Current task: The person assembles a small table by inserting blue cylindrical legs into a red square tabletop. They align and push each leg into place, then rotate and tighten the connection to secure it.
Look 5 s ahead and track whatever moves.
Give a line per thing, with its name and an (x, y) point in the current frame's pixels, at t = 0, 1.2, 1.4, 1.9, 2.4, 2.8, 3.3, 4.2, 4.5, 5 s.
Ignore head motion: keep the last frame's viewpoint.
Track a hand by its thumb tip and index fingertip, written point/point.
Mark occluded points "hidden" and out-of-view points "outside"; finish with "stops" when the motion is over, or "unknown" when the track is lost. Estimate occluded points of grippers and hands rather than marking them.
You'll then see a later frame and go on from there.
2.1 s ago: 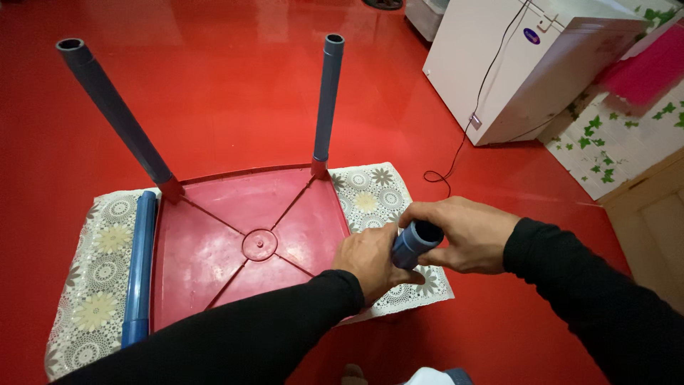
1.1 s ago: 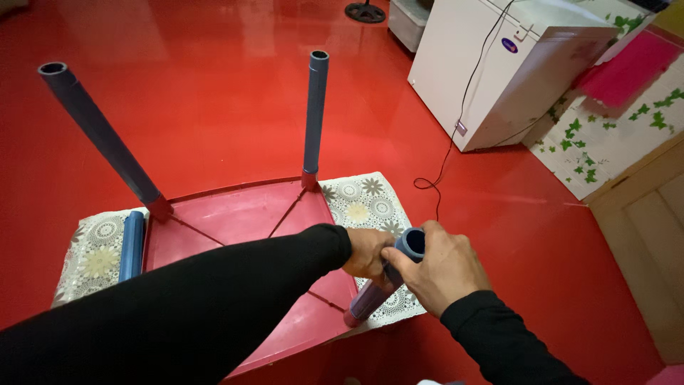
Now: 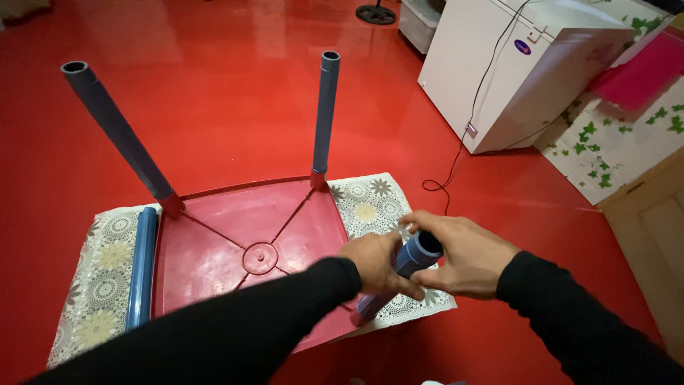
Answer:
left hand: (419, 304)/(402, 252) (405, 297)/(404, 270) (420, 302)/(401, 264) (422, 300)/(395, 250) (391, 292)/(413, 263) (398, 288)/(408, 264) (412, 296)/(405, 259) (399, 311)/(405, 241) (392, 290)/(399, 261) (404, 294)/(402, 261)
right hand: (413, 277)/(398, 216) (401, 260)/(427, 245) (415, 273)/(418, 237) (416, 274)/(402, 235) (393, 248)/(427, 244) (394, 250)/(432, 249) (403, 259)/(422, 229) (387, 271)/(410, 202) (388, 256)/(420, 247) (398, 261)/(421, 235)

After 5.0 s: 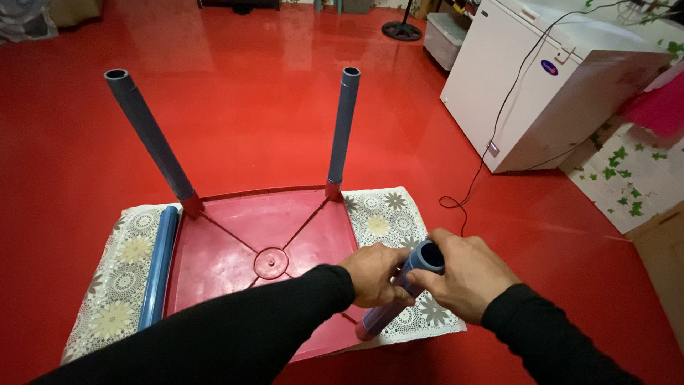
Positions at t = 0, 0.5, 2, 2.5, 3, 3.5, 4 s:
blue cylindrical table leg: (398, 293) (398, 294) (370, 285) hidden hidden hidden hidden
blue cylindrical table leg with notched end: (158, 272) (158, 272) (158, 272) (158, 272) (158, 272) (158, 272) (48, 231)
left hand: (414, 308)/(414, 275) (418, 318)/(410, 273) (230, 216)/(198, 182) (146, 226)/(107, 200) (119, 237)/(80, 222) (130, 261)/(108, 257) (139, 292)/(127, 286)
right hand: (409, 274)/(434, 249) (404, 288)/(414, 246) (236, 212)/(261, 154) (162, 227)/(182, 171) (121, 238)/(144, 198) (127, 253)/(142, 233) (131, 277)/(142, 266)

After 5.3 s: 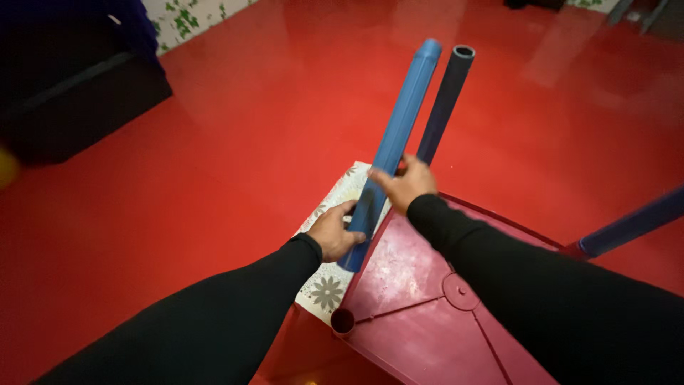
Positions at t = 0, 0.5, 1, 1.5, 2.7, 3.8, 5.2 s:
blue cylindrical table leg with notched end: (389, 158) (483, 233) hidden hidden outside hidden hidden
left hand: (363, 239)/(362, 206) (385, 256)/(374, 216) (412, 311)/(404, 268) (377, 353)/(370, 309) (371, 352)/(370, 318) (375, 366)/(375, 312) (385, 362)/(381, 314)
right hand: (371, 172)/(387, 163) (379, 181)/(391, 163) (399, 299)/(397, 252) (363, 351)/(380, 307) (363, 352)/(378, 319) (350, 359)/(381, 318) (351, 349)/(390, 319)

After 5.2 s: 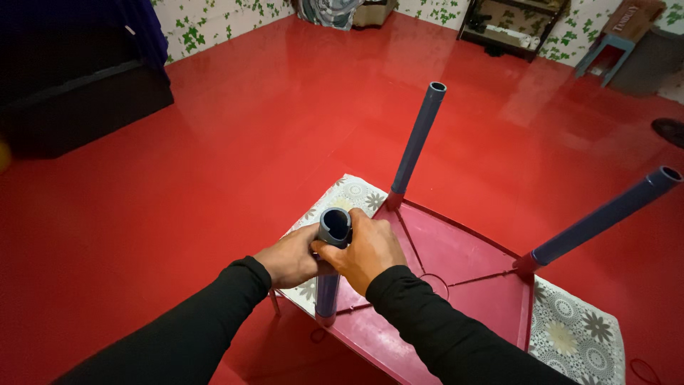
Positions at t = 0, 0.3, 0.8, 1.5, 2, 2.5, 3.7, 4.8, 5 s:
left hand: (342, 271)/(344, 243) (342, 271)/(343, 243) (354, 263)/(329, 234) (335, 266)/(342, 245) (340, 266)/(343, 249) (340, 264)/(344, 248) (333, 259)/(340, 238) (352, 245)/(321, 236) (357, 247)/(321, 235)
right hand: (316, 245)/(347, 234) (320, 245)/(345, 232) (332, 249)/(330, 221) (313, 238)/(335, 225) (309, 232)/(344, 227) (312, 228)/(343, 227) (321, 236)/(313, 200) (335, 243)/(319, 224) (341, 241)/(321, 224)

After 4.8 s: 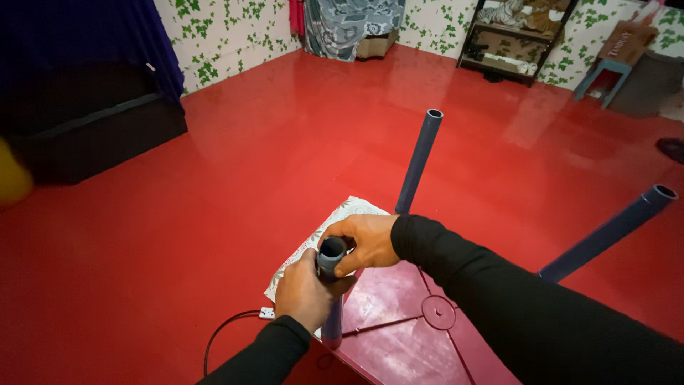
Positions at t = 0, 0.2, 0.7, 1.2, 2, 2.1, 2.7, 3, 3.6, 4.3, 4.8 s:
left hand: (355, 278)/(324, 269) (360, 279)/(324, 268) (331, 294)/(340, 269) (328, 294)/(339, 280) (353, 283)/(323, 262) (350, 286)/(336, 259) (333, 293)/(340, 283) (334, 296)/(342, 281) (351, 294)/(329, 276) (330, 300)/(341, 281) (335, 297)/(341, 283)
right hand: (338, 277)/(321, 258) (343, 275)/(323, 257) (315, 263)/(350, 228) (312, 263)/(333, 249) (341, 262)/(318, 241) (342, 261)/(317, 241) (309, 266)/(343, 257) (319, 265)/(348, 257) (338, 279)/(330, 253) (315, 268)/(339, 247) (318, 266)/(340, 250)

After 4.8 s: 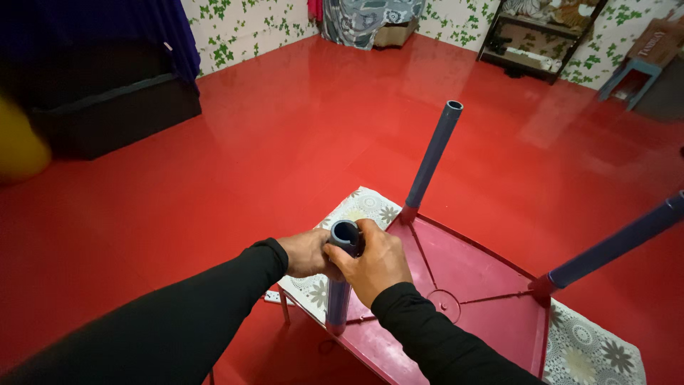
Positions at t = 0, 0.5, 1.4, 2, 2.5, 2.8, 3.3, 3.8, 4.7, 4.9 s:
left hand: (342, 279)/(348, 267) (346, 277)/(355, 260) (350, 277)/(349, 250) (335, 274)/(345, 262) (341, 271)/(345, 261) (344, 272)/(348, 255) (357, 271)/(343, 248) (347, 276)/(343, 240) (351, 269)/(343, 252) (361, 271)/(332, 254)
right hand: (328, 248)/(351, 233) (329, 246)/(349, 236) (340, 251)/(339, 227) (322, 240)/(349, 235) (326, 243)/(353, 238) (327, 240)/(353, 233) (338, 256)/(334, 231) (323, 258)/(338, 209) (331, 247)/(342, 234) (344, 254)/(333, 230)

